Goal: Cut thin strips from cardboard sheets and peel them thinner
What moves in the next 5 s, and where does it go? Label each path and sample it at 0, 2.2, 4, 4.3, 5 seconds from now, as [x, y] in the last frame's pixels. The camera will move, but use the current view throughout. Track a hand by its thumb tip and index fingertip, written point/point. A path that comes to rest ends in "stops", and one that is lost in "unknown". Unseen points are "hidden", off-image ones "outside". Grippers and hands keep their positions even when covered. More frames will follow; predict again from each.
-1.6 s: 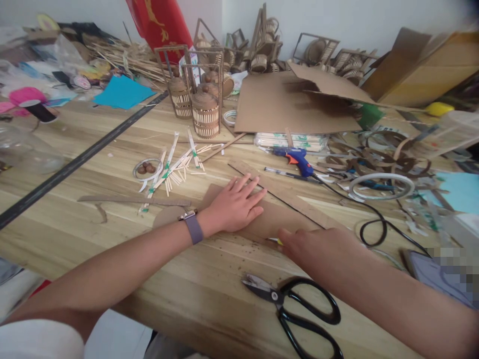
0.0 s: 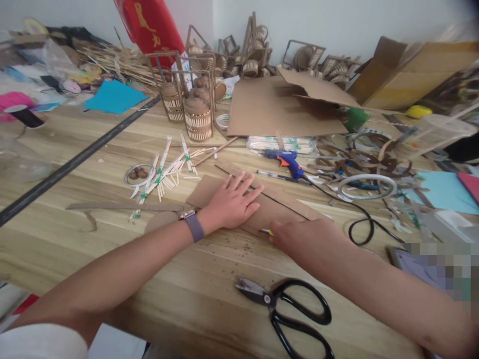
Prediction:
yellow and black utility knife: [269, 233] hidden [321, 260] [299, 248] [249, 222]
left hand: [258, 205]/[261, 186] [256, 205]/[261, 187] [257, 205]/[261, 187] [256, 199]/[256, 182] [246, 184]/[251, 173]

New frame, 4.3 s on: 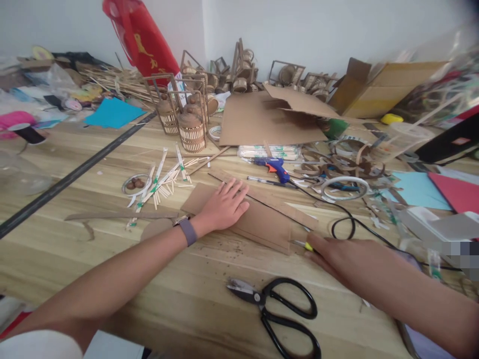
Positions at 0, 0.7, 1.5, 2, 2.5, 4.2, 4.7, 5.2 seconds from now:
yellow and black utility knife: [288, 249] [240, 226] [243, 228] [253, 232] hidden [312, 254] [320, 257] [280, 239]
left hand: [247, 204]/[247, 188] [236, 190]/[241, 180] [242, 202]/[244, 187] [242, 202]/[244, 187] [242, 203]/[244, 187] [246, 207]/[247, 189] stops

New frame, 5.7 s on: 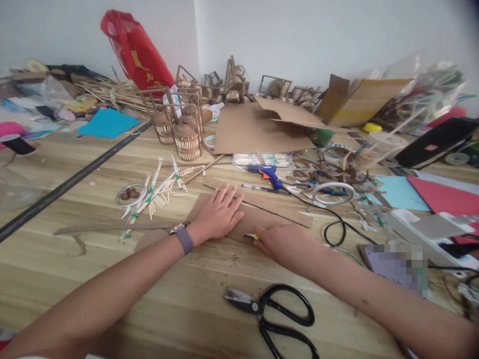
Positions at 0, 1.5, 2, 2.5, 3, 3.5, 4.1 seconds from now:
yellow and black utility knife: [254, 236] [301, 255] [319, 262] [335, 257] [338, 264] [319, 234] [269, 213]
rectangular cardboard piece with printed back: [240, 223] [241, 222] [244, 223] [247, 228] [235, 184] [248, 219] [246, 236]
left hand: [242, 214]/[242, 195] [240, 213]/[241, 196] [242, 236]/[243, 201] [229, 250]/[247, 210] [252, 189]/[232, 155] [235, 231]/[236, 223] [225, 202]/[233, 196]
right hand: [257, 240]/[264, 242] [310, 254]/[301, 253] [324, 263]/[319, 263] [317, 257]/[320, 265] [294, 232]/[295, 220] [292, 235]/[296, 232] [264, 219]/[267, 216]

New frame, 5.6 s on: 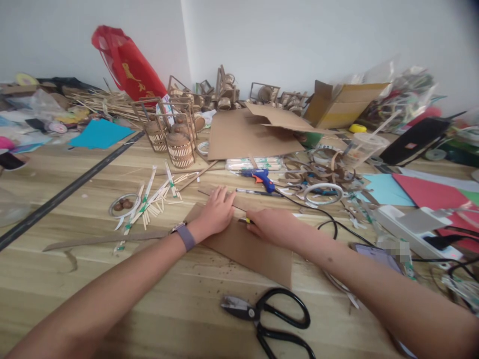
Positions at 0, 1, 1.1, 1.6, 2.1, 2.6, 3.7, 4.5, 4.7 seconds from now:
yellow and black utility knife: [247, 220] [245, 220] [247, 221] [246, 223] [245, 223] [250, 224] [253, 228] [271, 236] [271, 235]
right hand: [249, 229]/[252, 222] [248, 232]/[251, 223] [248, 232]/[251, 224] [249, 234]/[250, 225] [251, 232]/[252, 225] [255, 227]/[256, 226] [259, 227]/[257, 227] [279, 238]/[276, 238] [279, 237]/[276, 238]

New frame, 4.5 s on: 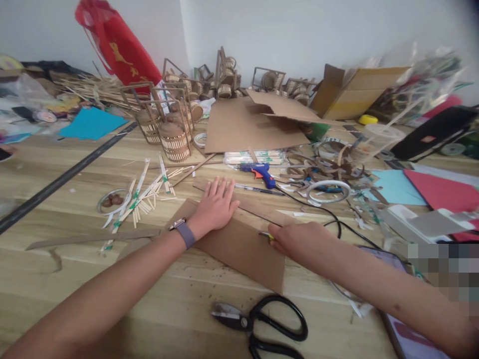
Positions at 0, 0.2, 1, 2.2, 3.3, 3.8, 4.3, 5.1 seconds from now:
yellow and black utility knife: [269, 235] [269, 235] [281, 241] hidden [239, 222] [278, 240] [304, 217] [315, 212]
black-handled scissors: [259, 325] [259, 325] [259, 325] [259, 325] [259, 325] [259, 325] [259, 325] [269, 329]
left hand: [236, 200]/[232, 181] [239, 202]/[236, 183] [249, 214]/[250, 194] [247, 213]/[250, 194] [225, 198]/[225, 184] [224, 197]/[223, 182] [224, 196]/[223, 182] [222, 201]/[227, 192]
right hand: [277, 239]/[274, 237] [278, 238]/[275, 237] [289, 243]/[285, 243] unknown

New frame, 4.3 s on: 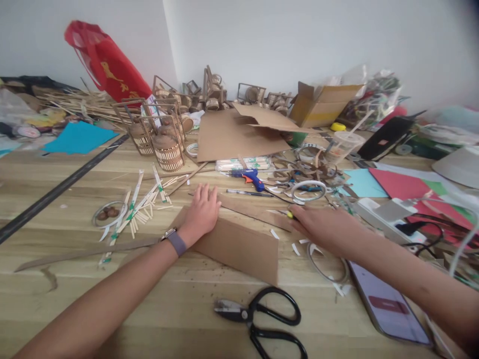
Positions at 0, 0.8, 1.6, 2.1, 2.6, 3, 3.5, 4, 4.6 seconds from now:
yellow and black utility knife: [290, 214] [298, 209] [298, 209] [298, 209] [298, 209] [298, 209] [288, 201] [288, 201] [322, 271]
rectangular cardboard piece with printed back: [226, 243] [228, 244] [238, 241] [235, 268] [234, 264] [239, 262] stops
black-handled scissors: [258, 318] [267, 317] [275, 212] stops
left hand: [218, 202]/[216, 189] [216, 207]/[221, 198] [223, 229]/[220, 231] [227, 289]/[227, 298] [226, 285]/[220, 290] [230, 279]/[232, 251] [235, 289]/[234, 249] stops
right hand: [292, 223]/[294, 223] [290, 327]/[277, 318] [273, 226]/[269, 226] [275, 297]/[274, 295] [268, 286]/[272, 296] [268, 274]/[252, 265] [287, 210]/[290, 208] [293, 212]/[294, 203] [324, 280]/[307, 271]

